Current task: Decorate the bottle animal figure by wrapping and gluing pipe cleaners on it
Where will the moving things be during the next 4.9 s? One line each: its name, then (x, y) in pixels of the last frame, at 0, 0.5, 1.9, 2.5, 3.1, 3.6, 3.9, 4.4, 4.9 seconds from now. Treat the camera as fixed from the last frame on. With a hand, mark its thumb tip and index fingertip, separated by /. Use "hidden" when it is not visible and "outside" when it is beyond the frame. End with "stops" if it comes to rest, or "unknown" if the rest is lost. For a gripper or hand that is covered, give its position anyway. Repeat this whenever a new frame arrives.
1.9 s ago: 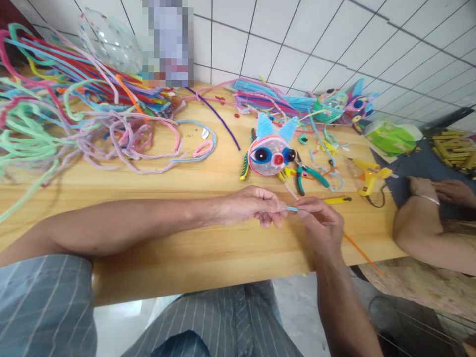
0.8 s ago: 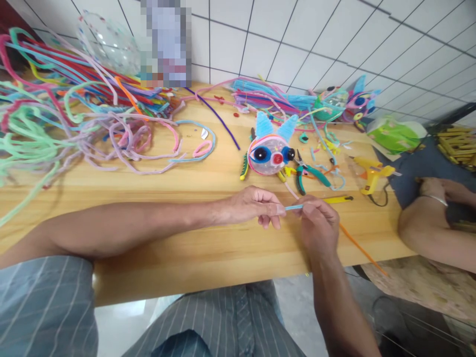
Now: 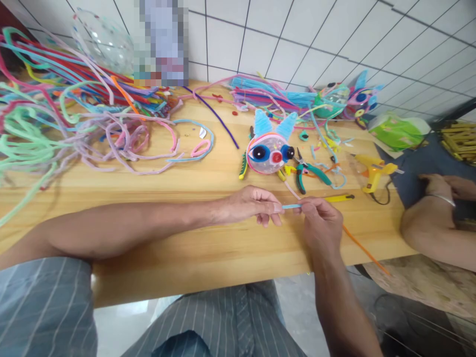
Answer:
short light-blue pipe cleaner piece: (292, 206) (290, 203) (276, 205) (281, 204) (271, 204) (265, 204) stops
bottle animal figure with blue ears and red nose: (269, 149) (269, 149) (269, 149) (269, 149) (269, 149) (272, 149) (269, 150) (272, 152) (276, 158)
yellow hot glue gun: (376, 170) (376, 170) (376, 170) (376, 170) (376, 170) (380, 167) (394, 153) (365, 135) (336, 166)
left hand: (292, 212)/(280, 215) (281, 213)/(277, 214) (274, 207)/(264, 214) (277, 206)/(265, 212) (270, 204)/(270, 206) (274, 172)/(256, 121) (274, 173)/(257, 129) (279, 170)/(267, 142) (280, 178)/(275, 135)
right hand: (300, 202)/(299, 206) (308, 199)/(305, 203) (287, 207)/(284, 211) (291, 207)/(291, 212) (345, 202)/(344, 203) (357, 171)/(374, 183) (368, 160)/(375, 168) (334, 153)/(330, 149) (320, 177)/(317, 175)

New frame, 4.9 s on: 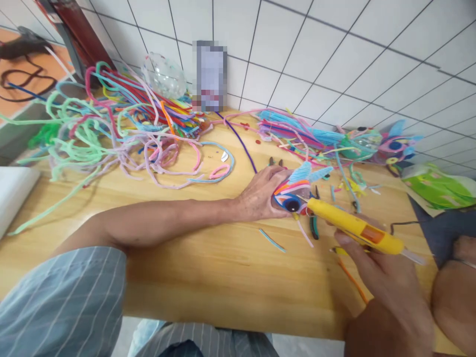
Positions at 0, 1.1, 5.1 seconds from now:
bottle animal figure with blue ears and red nose: (292, 194) (286, 193) (294, 205)
yellow hot glue gun: (357, 228) (433, 219) hidden
left hand: (293, 219)/(294, 174) (290, 224)/(280, 179) (289, 223)/(300, 183)
right hand: (338, 232)/(334, 227) (399, 227)/(376, 221) unknown

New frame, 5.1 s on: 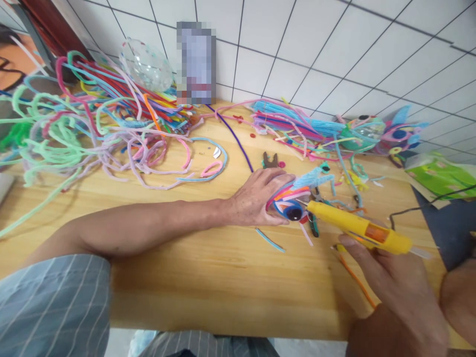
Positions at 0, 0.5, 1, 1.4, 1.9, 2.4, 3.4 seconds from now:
yellow hot glue gun: hidden hidden (366, 227) (378, 223) (385, 220) (393, 217) (391, 216)
left hand: (287, 222)/(298, 178) (287, 222)/(297, 180) (283, 222)/(294, 179) (284, 223)/(292, 176) (284, 220)/(287, 176) stops

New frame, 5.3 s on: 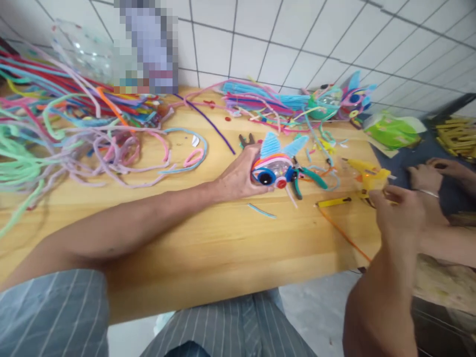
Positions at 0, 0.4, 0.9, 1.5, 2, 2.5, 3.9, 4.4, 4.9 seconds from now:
short light-blue pipe cleaner piece: (262, 211) (258, 211) (264, 209) (303, 183) (276, 166) (273, 165) (278, 162) stops
left hand: (273, 190)/(267, 151) (275, 190)/(269, 153) (275, 190)/(271, 155) (277, 192)/(272, 155) (277, 192)/(273, 156) (277, 192)/(274, 154) (264, 164)/(263, 156) stops
right hand: (366, 188)/(373, 195) (265, 217)/(262, 219) (267, 217)/(268, 214) (315, 182)/(310, 182) (287, 166)/(289, 164) (284, 163)/(283, 166) (298, 161)/(291, 164) (295, 164)/(289, 164) (294, 162)/(288, 168)

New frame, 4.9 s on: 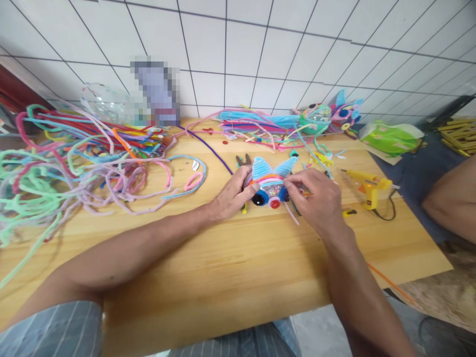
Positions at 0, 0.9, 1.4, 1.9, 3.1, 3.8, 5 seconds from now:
right hand: (288, 181)/(283, 187) (293, 183)/(284, 181) (286, 190)/(276, 184) (277, 199)/(271, 182) (275, 201)/(270, 183) (273, 204)/(274, 182) (270, 207)/(271, 184)

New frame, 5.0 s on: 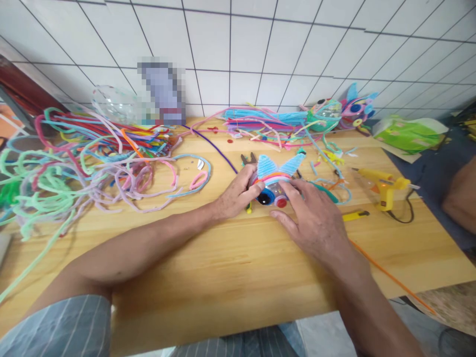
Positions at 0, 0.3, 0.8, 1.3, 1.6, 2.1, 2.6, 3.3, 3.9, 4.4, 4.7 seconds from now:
left hand: (265, 183)/(266, 175) (264, 183)/(266, 175) (261, 179)/(263, 171) (254, 179)/(260, 171) (257, 179)/(261, 170) (257, 174)/(266, 172) (265, 183)/(263, 174) (271, 185)/(263, 175) stops
right hand: (276, 207)/(277, 183) (275, 206)/(278, 181) (294, 194)/(293, 167) (303, 190)/(298, 171) (299, 192)/(291, 173) (285, 198)/(280, 180) (282, 201)/(275, 178) (273, 208)/(269, 184) (273, 208)/(280, 177) (286, 197)/(289, 178) (293, 179)/(293, 176)

